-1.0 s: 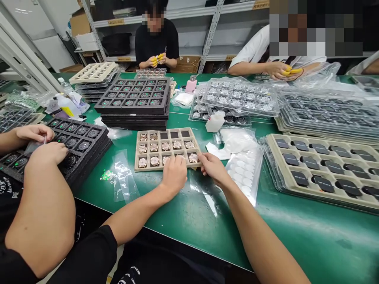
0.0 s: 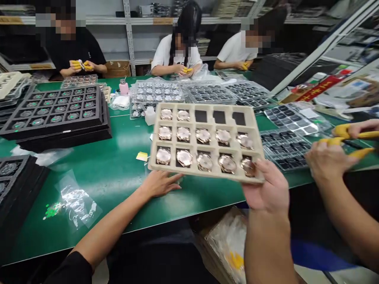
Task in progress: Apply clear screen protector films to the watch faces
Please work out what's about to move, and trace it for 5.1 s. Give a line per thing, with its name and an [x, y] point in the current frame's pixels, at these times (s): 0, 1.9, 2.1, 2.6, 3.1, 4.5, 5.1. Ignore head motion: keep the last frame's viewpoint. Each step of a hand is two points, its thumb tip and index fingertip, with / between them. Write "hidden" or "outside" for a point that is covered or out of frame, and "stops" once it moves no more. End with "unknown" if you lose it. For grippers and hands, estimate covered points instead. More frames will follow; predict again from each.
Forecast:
beige tray of rose-gold watches: [205, 140] [237, 173] stops
stack of black watch trays: [59, 115] [59, 115] [59, 115] [59, 115] [68, 119] [60, 118] [53, 117]
left hand: [181, 187]/[184, 174] [144, 159]/[140, 158] [143, 157]/[141, 156] [128, 151]/[130, 145] [122, 133]/[120, 126] [111, 115]/[107, 107] [125, 132]/[127, 132]
right hand: [252, 161]/[252, 159] [192, 161]/[200, 148] [149, 155]/[151, 146] [148, 153]/[146, 145] [140, 165]/[136, 162] [143, 166]/[138, 162] [145, 159]/[143, 155]

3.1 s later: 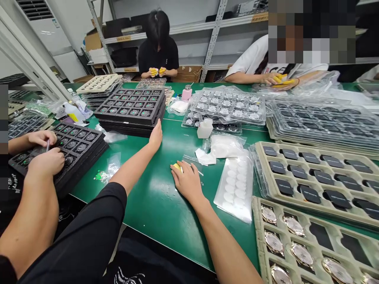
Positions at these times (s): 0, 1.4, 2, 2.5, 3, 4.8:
small yellow paper piece: [176, 166] [178, 169] [182, 170] [207, 165] [224, 163] [224, 163]
stack of black watch trays: [131, 110] [128, 106] [125, 106] stops
left hand: [168, 133]/[170, 125] [165, 113]/[165, 105] [171, 133]/[174, 133] [190, 162]/[189, 160] [179, 151]/[179, 159] [184, 165]/[184, 161]
right hand: [174, 171]/[171, 166] [176, 174]/[172, 168] [181, 168]/[180, 163] [208, 164]/[213, 158] [206, 157]/[211, 151] [195, 279]/[194, 265]

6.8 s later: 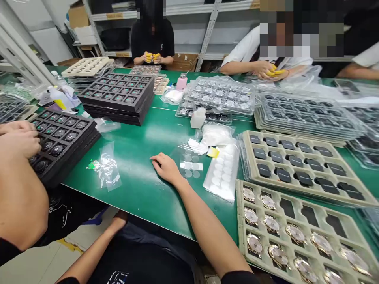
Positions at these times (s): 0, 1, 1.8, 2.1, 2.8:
small clear plastic cup: [198, 134] [198, 132] [174, 130] [176, 133] [174, 130]
left hand: [138, 213]/[139, 213] [162, 126]/[164, 129] [175, 134]/[172, 126] [175, 135]/[174, 129] [178, 134]/[171, 129]
right hand: [153, 162]/[150, 162] [193, 135]/[197, 126] [178, 123]/[174, 130] [179, 124]/[180, 133] [174, 130]/[179, 128]

